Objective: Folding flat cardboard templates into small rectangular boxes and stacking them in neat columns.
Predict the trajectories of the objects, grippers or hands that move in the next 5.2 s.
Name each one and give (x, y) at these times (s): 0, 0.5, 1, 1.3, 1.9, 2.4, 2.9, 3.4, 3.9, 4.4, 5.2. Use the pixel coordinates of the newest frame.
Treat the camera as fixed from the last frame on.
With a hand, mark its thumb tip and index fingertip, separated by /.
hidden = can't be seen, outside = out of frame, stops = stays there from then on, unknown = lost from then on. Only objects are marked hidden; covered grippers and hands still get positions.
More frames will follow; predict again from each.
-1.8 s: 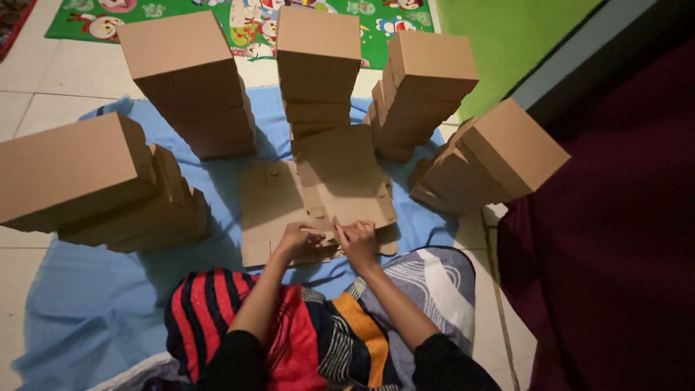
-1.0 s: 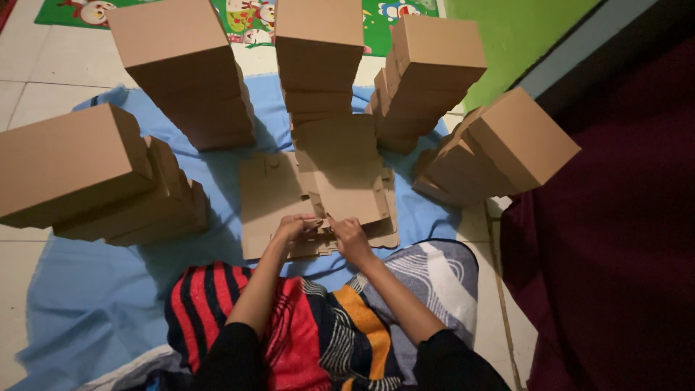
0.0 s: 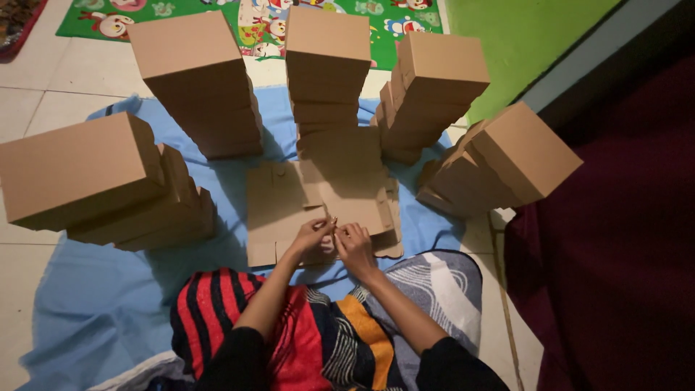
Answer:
small folding cardboard box: (350, 187) (338, 192) (342, 197) (333, 196) (309, 202) (331, 201) (337, 199) (338, 203) (337, 203) (336, 200) (355, 204)
left hand: (334, 222)/(324, 220) (313, 228)/(300, 209) (319, 239)/(305, 215) (335, 200)/(330, 190) (336, 207)/(336, 181) (353, 225)/(353, 203) (357, 219)/(355, 218) (356, 225)/(358, 225) (356, 224)/(359, 223) (356, 222)/(357, 221) (328, 209)/(309, 205)
right hand: (334, 235)/(334, 234) (384, 214)/(391, 208) (362, 217)/(369, 206) (363, 224)/(362, 217) (349, 235)/(345, 210) (359, 223)/(361, 221) (363, 217)/(362, 217) (361, 216)/(366, 214) (366, 216)/(370, 214) (362, 217)/(363, 217) (370, 224)/(380, 213)

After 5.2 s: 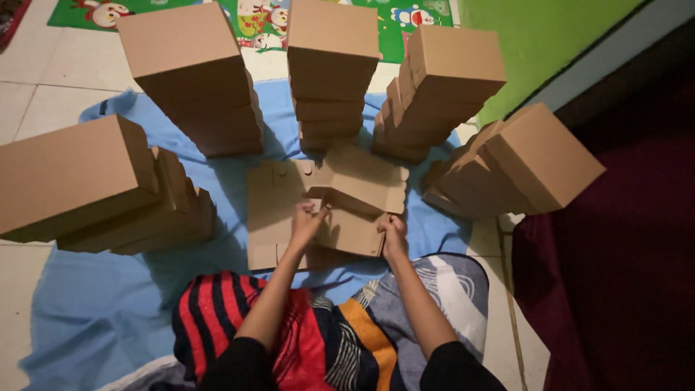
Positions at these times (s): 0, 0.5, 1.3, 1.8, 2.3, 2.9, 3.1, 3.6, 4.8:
small folding cardboard box: (358, 203) (370, 210) (368, 217) (358, 200) (366, 201) (369, 204) (369, 204) (366, 205) (360, 208)
left hand: (330, 209)/(311, 205) (335, 223)/(340, 206) (337, 220)/(342, 204) (322, 216)/(313, 218) (330, 218)/(331, 221) (330, 220)/(333, 217) (329, 220)/(332, 218) (328, 220)/(331, 215) (327, 219)/(327, 222)
right hand: (373, 223)/(384, 211) (363, 220)/(369, 203) (376, 199)/(389, 192) (338, 215)/(348, 203) (344, 217)/(341, 212) (344, 220)/(344, 212) (342, 222)/(343, 212) (342, 222)/(345, 213) (339, 225)/(340, 219)

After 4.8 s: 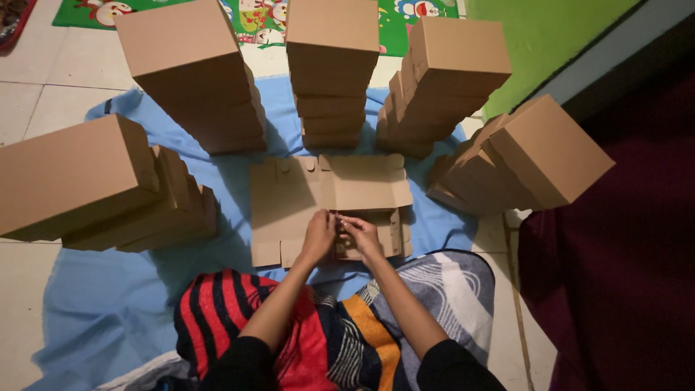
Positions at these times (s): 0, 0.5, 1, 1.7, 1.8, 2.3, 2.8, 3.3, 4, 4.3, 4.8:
small folding cardboard box: (365, 206) (368, 207) (362, 195) (322, 210) (323, 207) (321, 210) (325, 211) (324, 210) (326, 211) (334, 212) (353, 217)
left hand: (332, 217)/(331, 220) (339, 223)/(337, 217) (319, 215)/(319, 199) (349, 231)/(333, 222) (347, 230)/(330, 220) (339, 231)/(340, 224) (350, 234)/(356, 225) (347, 236)/(354, 226) (353, 237)/(358, 227) (353, 234)/(359, 225) (320, 218)/(308, 192)
right hand: (344, 224)/(345, 217) (394, 207)/(403, 193) (399, 191)/(406, 185) (366, 226)/(357, 210) (368, 226)/(365, 218) (355, 230)/(354, 229) (360, 229)/(363, 231) (356, 232)/(363, 232) (353, 232)/(364, 234) (365, 227)/(373, 232) (400, 207)/(403, 186)

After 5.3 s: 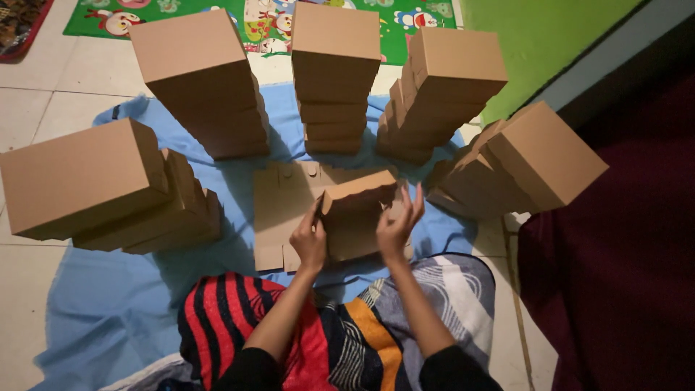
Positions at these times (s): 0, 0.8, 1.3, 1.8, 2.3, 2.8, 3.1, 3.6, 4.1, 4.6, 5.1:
small folding cardboard box: (356, 215) (370, 218) (370, 219) (371, 220) (366, 216) (363, 218) (366, 223) (348, 214) (344, 212) (343, 212) (349, 213)
left hand: (315, 220)/(317, 204) (326, 218)/(332, 211) (327, 214)/(330, 210) (335, 214)/(335, 213) (340, 222)/(340, 219) (338, 221)/(325, 214) (334, 224)/(330, 218) (315, 226)/(318, 190) (316, 231)/(312, 200) (321, 227)/(315, 205) (328, 224)/(317, 204)
right hand: (390, 208)/(400, 186) (355, 215)/(352, 212) (346, 218)/(345, 216) (346, 218)/(344, 215) (347, 220)/(353, 212) (375, 216)/(374, 204) (402, 207)/(395, 185) (387, 222)/(376, 200) (384, 235)/(368, 208) (370, 222)/(370, 208) (381, 217)/(390, 202)

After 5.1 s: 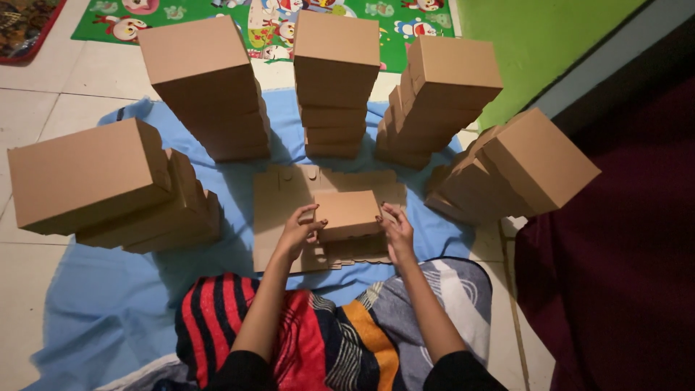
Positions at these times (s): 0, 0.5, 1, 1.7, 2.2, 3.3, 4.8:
stack of cardboard boxes: (336, 85) (336, 85) (336, 85) (336, 85) (336, 85) (318, 71) (298, 63)
stack of cardboard boxes: (439, 101) (439, 101) (439, 101) (439, 101) (439, 101) (439, 101) (440, 80)
left hand: (327, 224)/(317, 204) (323, 232)/(310, 210) (323, 235)/(315, 211) (310, 201)/(293, 198) (286, 164)/(288, 160) (287, 124)/(285, 123) (400, 149)/(379, 113)
right hand: (380, 218)/(388, 203) (371, 226)/(387, 204) (373, 228)/(385, 212) (401, 197)/(403, 189) (364, 123)/(370, 116) (341, 136)/(346, 111) (449, 123)/(436, 121)

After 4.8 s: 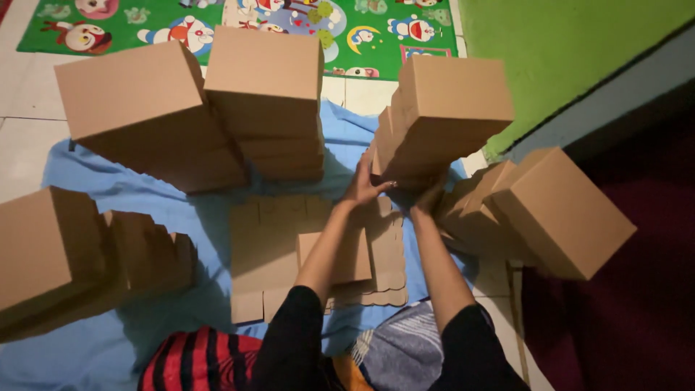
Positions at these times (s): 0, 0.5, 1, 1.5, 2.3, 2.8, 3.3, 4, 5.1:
small folding cardboard box: (339, 257) (339, 257) (339, 257) (339, 257) (339, 257) (339, 257) (339, 257) (318, 253) (448, 249)
stack of cardboard boxes: (438, 124) (418, 124) (376, 119) (372, 130) stops
stack of cardboard boxes: (534, 214) (534, 214) (534, 214) (534, 214) (508, 206) (471, 172) (482, 167) stops
left hand: (394, 186)/(371, 147) (370, 174)/(363, 148) (337, 164)/(339, 158) (353, 189)/(358, 195) (438, 195)/(436, 204) (404, 169)/(400, 165) (398, 209)/(396, 209) (296, 269)/(280, 250) (300, 307)/(270, 271)
right hand: (449, 166)/(434, 159) (425, 168)/(425, 158) (396, 167)/(397, 159) (419, 236)/(420, 224) (494, 237)/(492, 225) (460, 208)/(457, 203) (457, 235)/(447, 229) (343, 267)/(356, 255) (465, 244)/(480, 249)

